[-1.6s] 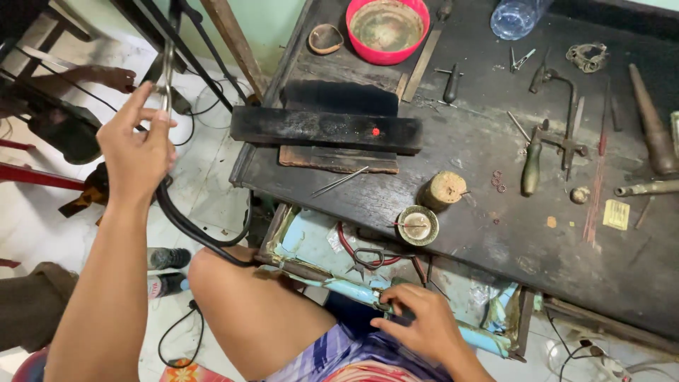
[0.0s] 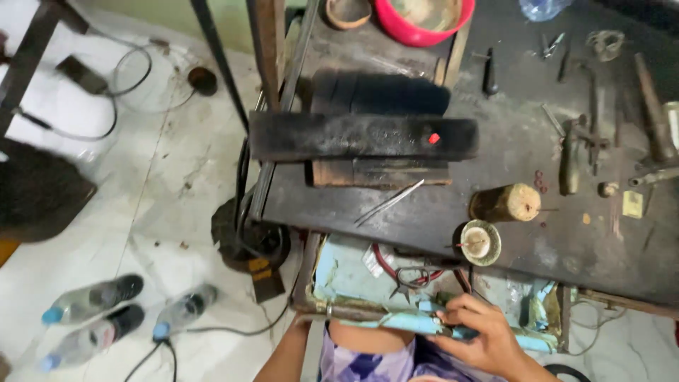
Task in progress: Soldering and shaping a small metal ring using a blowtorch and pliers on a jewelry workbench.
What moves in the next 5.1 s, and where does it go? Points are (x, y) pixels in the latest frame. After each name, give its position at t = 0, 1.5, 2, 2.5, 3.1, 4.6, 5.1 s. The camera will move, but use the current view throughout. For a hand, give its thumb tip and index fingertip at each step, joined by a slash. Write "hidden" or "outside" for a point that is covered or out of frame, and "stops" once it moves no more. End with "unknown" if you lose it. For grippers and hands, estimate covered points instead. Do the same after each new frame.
blue-lined wooden drawer: (430, 292) (393, 300) (399, 287) (457, 335) outside outside outside
metal tweezers: (390, 202) (390, 202) (390, 202) (390, 202) (390, 202) (369, 188) (376, 181)
small metal ring: (434, 138) (434, 138) (434, 138) (434, 138) (434, 138) (434, 138) (394, 181)
red lighter: hidden hidden hidden hidden (378, 309) outside outside
right hand: (429, 338)/(439, 321) (418, 348)/(441, 360) (417, 341)/(439, 353) (435, 364)/(442, 327) outside unknown

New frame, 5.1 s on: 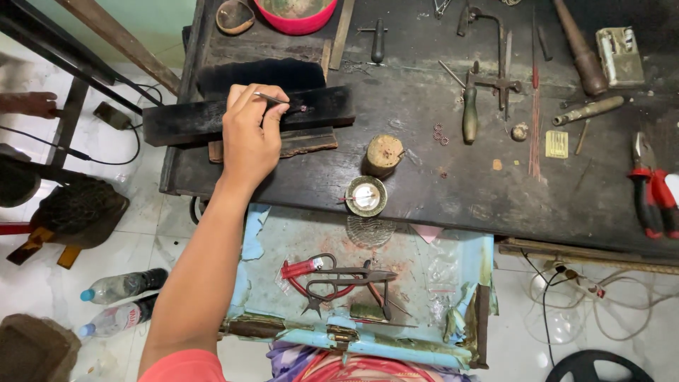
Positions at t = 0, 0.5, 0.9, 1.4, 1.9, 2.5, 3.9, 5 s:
metal tweezers: (272, 100) (359, 239) (356, 245) (373, 281) (370, 295) (382, 299) stops
dark metal scissors: (346, 276) (346, 276) (346, 276) (346, 276) (346, 276) (346, 276) (361, 245) (386, 237)
left hand: (283, 99)/(286, 104) (341, 235)/(363, 233) (361, 242)/(367, 241) (365, 283)/(361, 279) (358, 301)/(360, 296) (332, 266)/(333, 262) (340, 288)/(345, 281) (366, 269)/(364, 265)

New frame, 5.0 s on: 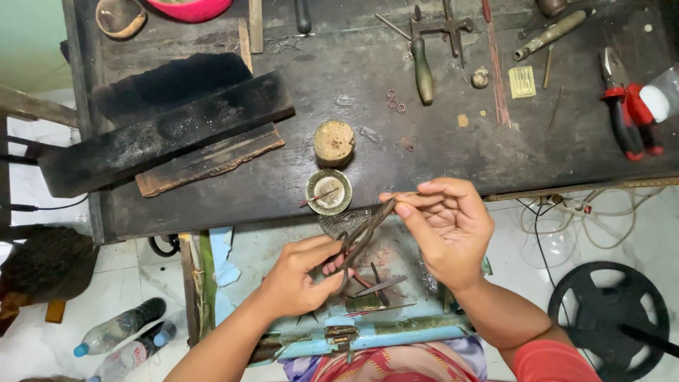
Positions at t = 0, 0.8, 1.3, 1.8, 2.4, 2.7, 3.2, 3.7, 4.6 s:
dark metal scissors: (359, 236) (356, 235) (352, 230) (350, 230) (275, 179) (273, 177) (269, 183) stops
thin metal wire: (394, 201) (392, 203) (391, 195) (387, 196) (439, 165) (409, 189) (334, 242) (350, 218) (368, 212)
left hand: (350, 267)/(347, 262) (344, 263)/(346, 257) (341, 260)/(338, 256) (337, 257)/(331, 254) (276, 209)/(261, 200) (266, 205)/(251, 198) (337, 250)/(337, 241) (322, 236)/(324, 232) (242, 220)/(244, 217)
right hand: (402, 207)/(423, 193) (398, 208)/(415, 179) (398, 199)/(404, 177) (393, 197)/(393, 189) (446, 155)/(448, 149) (419, 166)/(419, 159) (343, 241)/(341, 239) (377, 196)/(375, 188) (370, 216)/(376, 212)

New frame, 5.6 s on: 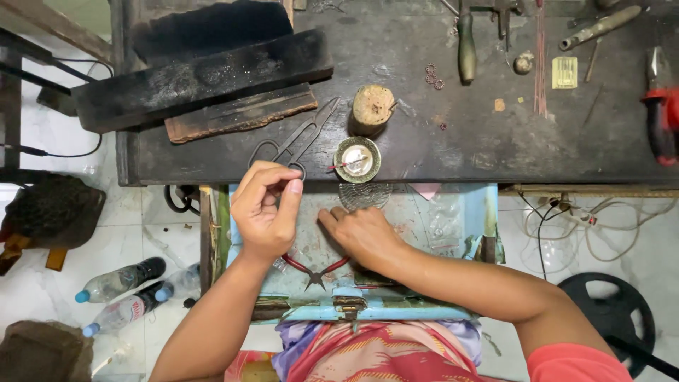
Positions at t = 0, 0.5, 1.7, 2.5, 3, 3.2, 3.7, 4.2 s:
thin metal wire: (367, 190) (350, 195) (369, 202) (360, 202) (356, 211) (357, 217) (359, 223) (358, 225)
left hand: (297, 177)/(299, 174) (330, 181)/(334, 181) (362, 204)/(367, 199) (357, 202)/(354, 208) (349, 214)/(355, 211) (352, 216)/(357, 213) (357, 227)/(359, 222) (356, 227)/(357, 223)
right hand: (339, 226)/(327, 219) (369, 210)/(362, 210) (376, 199)/(373, 199) (367, 208)/(365, 201) (363, 208)/(361, 207) (363, 215)/(360, 216) (363, 224)/(363, 226) (361, 225)/(362, 227)

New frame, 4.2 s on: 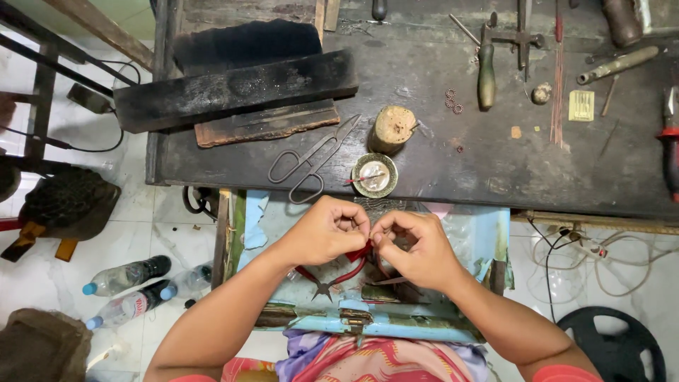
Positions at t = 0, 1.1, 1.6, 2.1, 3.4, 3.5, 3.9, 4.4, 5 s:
dark metal scissors: (314, 157) (317, 157) (325, 158) (401, 226) (402, 227) (403, 226) (327, 158) (301, 160) (301, 160)
thin metal wire: (370, 239) (398, 198) (431, 181) (447, 176) (442, 180) (440, 179) (442, 172) (398, 211) (378, 212)
left hand: (367, 240)/(369, 236) (304, 195)/(289, 174) (314, 209)/(310, 192) (381, 263)/(371, 256) (377, 262)/(381, 254) (376, 261)/(380, 253) (314, 189)/(304, 172) (355, 207)/(351, 189) (365, 213)/(365, 217)
right hand: (373, 238)/(375, 240) (405, 199)/(405, 201) (444, 179)/(446, 184) (465, 176)/(462, 181) (455, 184)/(462, 193) (456, 185)/(463, 193) (464, 181)/(464, 187) (416, 211)/(418, 212) (391, 215)/(392, 214)

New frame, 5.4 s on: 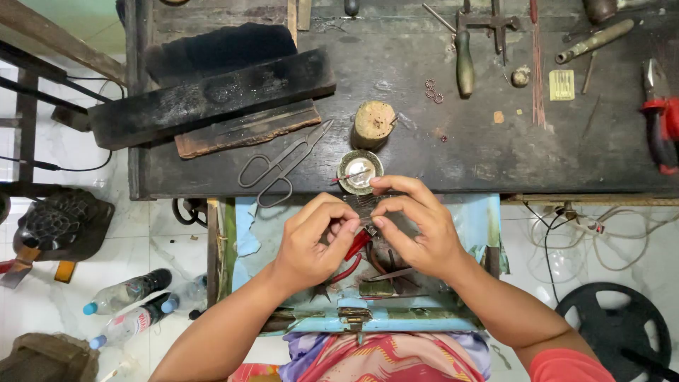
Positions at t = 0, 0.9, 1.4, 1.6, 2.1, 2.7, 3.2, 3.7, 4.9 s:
dark metal scissors: (285, 162) (285, 162) (285, 162) (285, 162) (285, 162) (285, 162) (285, 162) (291, 163) (396, 218)
thin metal wire: (366, 223) (366, 223) (363, 234) (363, 234) (364, 235) (364, 233) (359, 233) (394, 199) (445, 173)
left hand: (356, 218)/(357, 220) (363, 224)/(360, 226) (365, 236)/(358, 238) (365, 238)/(358, 239) (363, 237)/(362, 236) (361, 238)/(363, 234) (362, 236)/(358, 233) (282, 192)/(266, 172) (379, 256)/(373, 249)
right hand: (376, 216)/(374, 214) (369, 223)/(370, 224) (365, 232)/(366, 233) (364, 233)/(367, 235) (366, 232)/(369, 235) (365, 234)/(369, 236) (361, 231)/(365, 232) (402, 198)/(405, 202) (459, 172)/(458, 173)

